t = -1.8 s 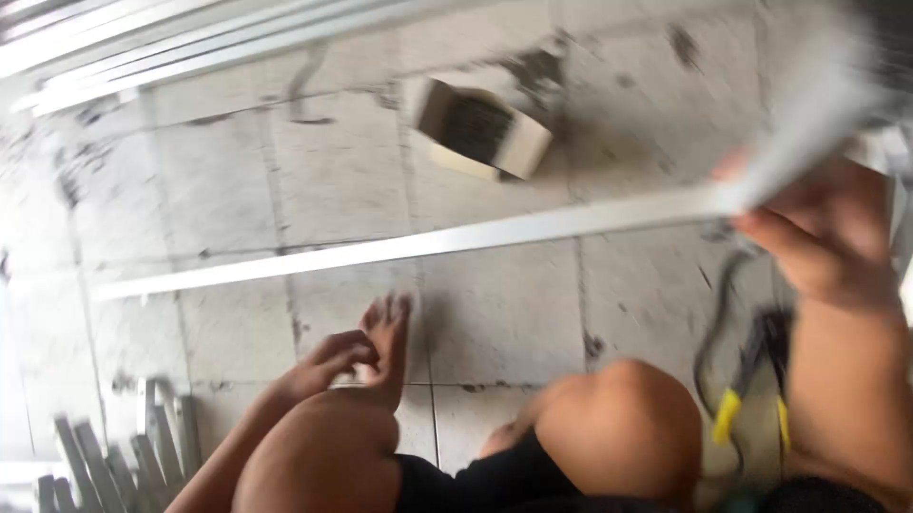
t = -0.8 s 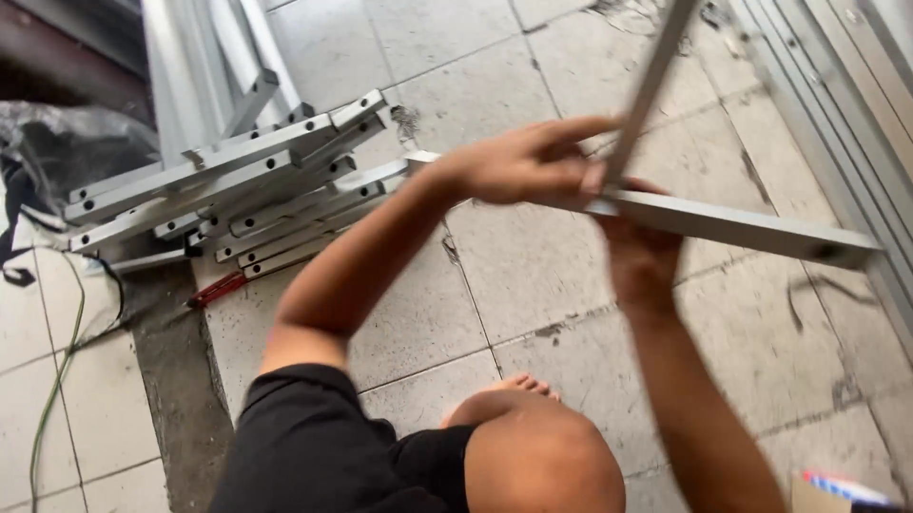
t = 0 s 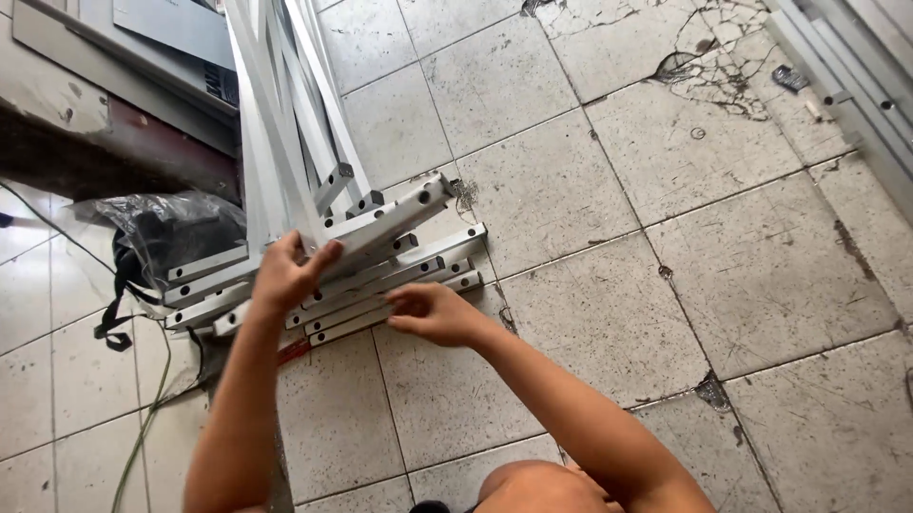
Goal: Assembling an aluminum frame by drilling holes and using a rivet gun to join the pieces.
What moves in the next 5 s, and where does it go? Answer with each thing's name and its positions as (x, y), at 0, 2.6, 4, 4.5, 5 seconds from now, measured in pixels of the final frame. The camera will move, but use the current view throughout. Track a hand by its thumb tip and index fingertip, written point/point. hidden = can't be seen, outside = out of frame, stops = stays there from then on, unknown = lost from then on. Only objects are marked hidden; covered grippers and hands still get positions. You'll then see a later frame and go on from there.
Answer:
long aluminum tube: hidden hidden outside outside (806, 440)
left hand: (342, 242)/(322, 255) outside outside outside outside
right hand: (390, 323)/(387, 298) outside outside outside unknown

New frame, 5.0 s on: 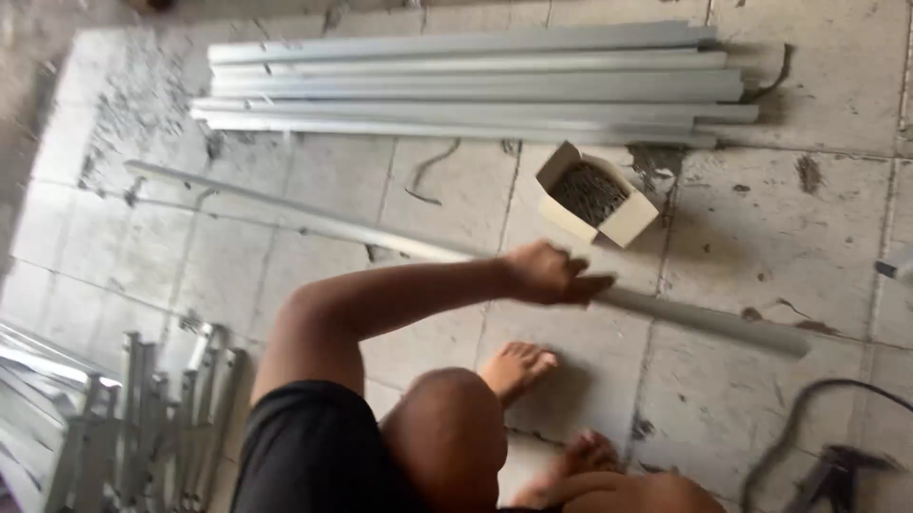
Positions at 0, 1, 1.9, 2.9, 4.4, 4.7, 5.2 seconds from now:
long aluminum tube: (442, 252) (488, 326) (495, 317) (497, 334) (540, 320) stops
short aluminum crossbar with holes: hidden outside outside (725, 372) (722, 380) (713, 378) (714, 376)
left hand: (584, 292)/(604, 271) (557, 350)/(571, 338) (560, 344)/(571, 326) (573, 355)/(576, 342) (666, 406)/(753, 396) (668, 402)/(729, 405) (677, 409)/(724, 407)

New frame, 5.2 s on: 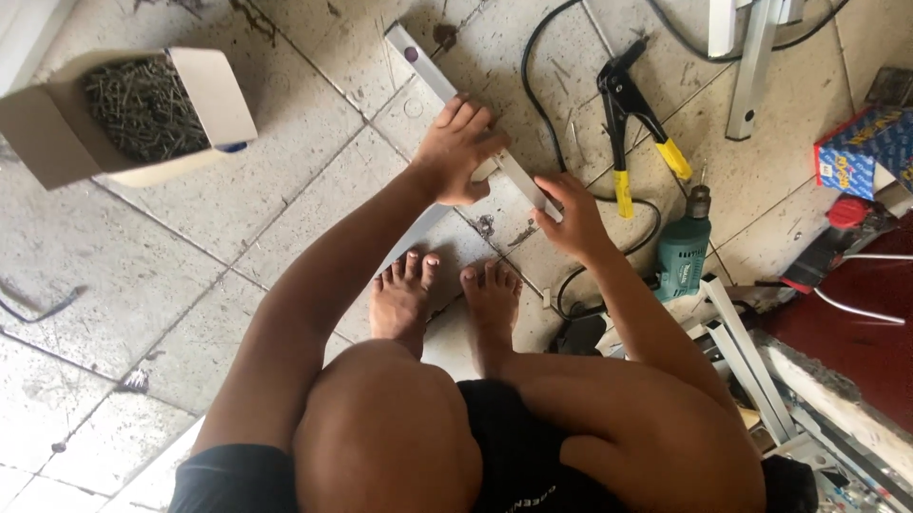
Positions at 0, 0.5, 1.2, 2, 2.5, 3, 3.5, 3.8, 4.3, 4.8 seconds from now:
long aluminum tube: (242, 378) (242, 378) (242, 378) (231, 402) (249, 390) (328, 318) stops
short aluminum crossbar with holes: (476, 125) (475, 126) (477, 126) (517, 124) (464, 92) (492, 129) (485, 119) (483, 122) (487, 133) (491, 137)
green electric drill: (682, 254) (682, 254) (682, 254) (682, 254) (682, 254) (682, 254) (682, 253) (684, 246) (802, 269) (700, 288)
left hand: (485, 187)/(508, 141) (484, 186)/(504, 146) (490, 182)/(505, 146) (482, 202)/(492, 180) (463, 207)/(463, 184) (490, 199)/(514, 122) (499, 166)/(511, 134) (498, 167)/(507, 133) (507, 178)/(513, 136) (493, 193)/(520, 146)
right hand: (535, 213)/(535, 181) (530, 213)/(530, 182) (535, 213)/(533, 180) (533, 159)/(535, 137) (506, 162)/(509, 136) (606, 215)/(617, 178) (671, 291)/(662, 286) (684, 279)/(668, 272) (772, 304)/(826, 276) (709, 347)/(765, 298)

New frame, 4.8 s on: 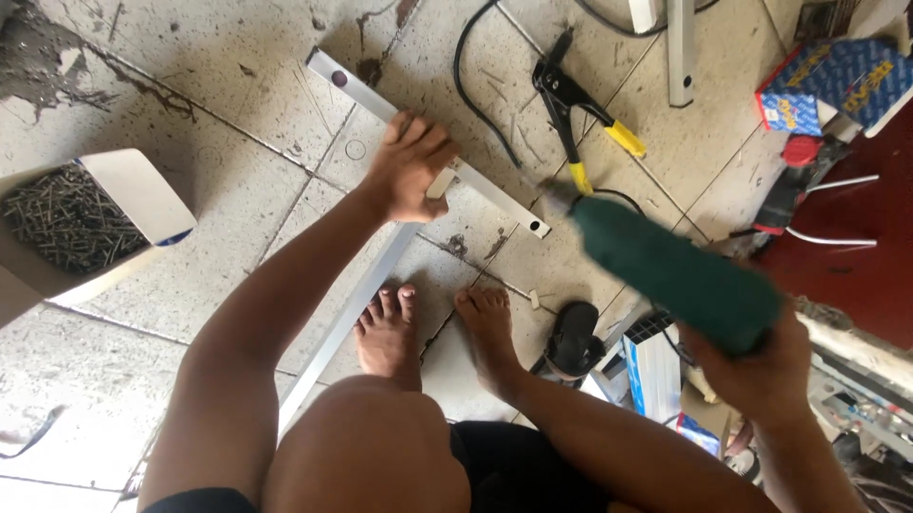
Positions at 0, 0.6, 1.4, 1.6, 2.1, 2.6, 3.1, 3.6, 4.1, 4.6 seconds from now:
short aluminum crossbar with holes: (428, 144) (412, 134) stops
green electric drill: (671, 274) (528, 255) (504, 246) (481, 246) (463, 266) (457, 246) (446, 247) (434, 243) (439, 241) (426, 240)
right hand: (692, 328)/(739, 270) (594, 306)/(583, 245) (573, 301)/(555, 242) (560, 322)/(529, 258) (505, 351)/(481, 290) (555, 303)/(485, 266) (548, 305)/(485, 266) (480, 355)/(465, 278) (485, 358)/(469, 275) (514, 316)/(469, 273)

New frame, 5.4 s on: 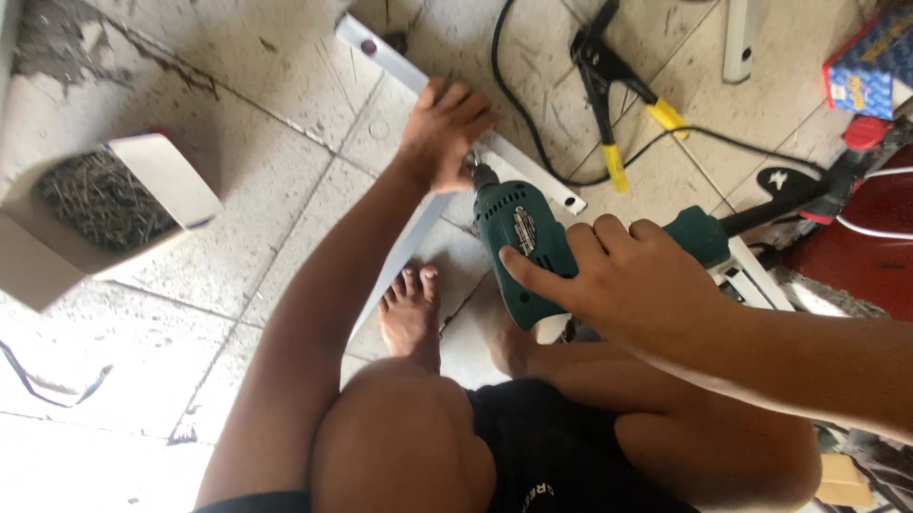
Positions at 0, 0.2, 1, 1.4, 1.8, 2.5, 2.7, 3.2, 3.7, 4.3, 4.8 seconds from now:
short aluminum crossbar with holes: (461, 114) (461, 118) (452, 81) (452, 81) (452, 81) (452, 81) (452, 81) (452, 81) (452, 81) (447, 40) (441, 35)
green electric drill: (528, 248) (552, 277) (669, 225) (659, 182) stops
black rivet gun with yellow handles: (613, 88) (613, 88) (613, 88) (613, 88) (563, 55) (672, 133) (645, 192) (595, 234) (567, 193) (543, 139) (517, 137)
small metal rivet: hidden hidden hidden hidden hidden (249, 117) (416, 185) (463, 196) hidden hidden hidden
left hand: (475, 164)/(496, 111) (476, 168)/(493, 111) (127, 159)/(60, 132) (87, 194)/(77, 176) (50, 168)/(36, 167) (199, 118)/(221, 99) (400, 163)/(408, 162) (449, 186)/(485, 166) (451, 155)/(505, 126) (466, 124)/(476, 30) (455, 107)/(476, 47)
right hand: (579, 274)/(509, 242) (603, 291)/(531, 248) (642, 256)/(630, 243) (656, 260)/(657, 272) (533, 87)/(545, 53) (604, 126)/(642, 108) (616, 200)/(659, 183) (574, 233)/(620, 242) (559, 212)/(577, 214) (534, 146)/(551, 126) (515, 151)/(524, 119)

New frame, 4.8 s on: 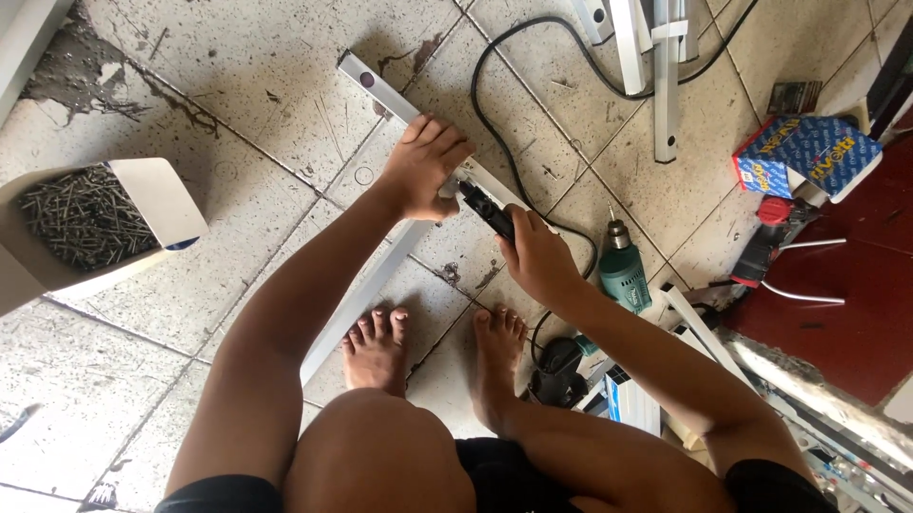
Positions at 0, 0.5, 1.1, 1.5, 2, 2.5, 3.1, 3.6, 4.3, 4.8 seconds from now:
long aluminum tube: (314, 359) (314, 359) (314, 359) (314, 359) (314, 359) (314, 359) (314, 359) (314, 359) (295, 451) outside
short aluminum crossbar with holes: (448, 147) (448, 150) (462, 134) (462, 134) (462, 134) (462, 134) (462, 134) (462, 134) (462, 134) (426, 133)
black rivet gun with yellow handles: (511, 231) (507, 229) (515, 214) (514, 229) (512, 211) (511, 226) (520, 203) (557, 203) (602, 107) (639, 189)
left hand: (450, 198)/(472, 152) (452, 199)/(470, 154) (499, 226)/(484, 205) (475, 168)/(510, 192) (464, 156)/(494, 177) (477, 161)/(506, 186) (475, 147)/(511, 175) (551, 143)/(548, 159) (359, 337)/(332, 315) (288, 401)/(284, 399)
right hand: (504, 237)/(511, 211) (503, 235)/(506, 207) (507, 222)/(515, 190) (519, 289)/(534, 256) (526, 287)/(541, 271) (527, 286)/(543, 268) (535, 275)/(537, 253) (563, 266)/(572, 273) (601, 168)/(616, 144) (417, 190)/(442, 190)

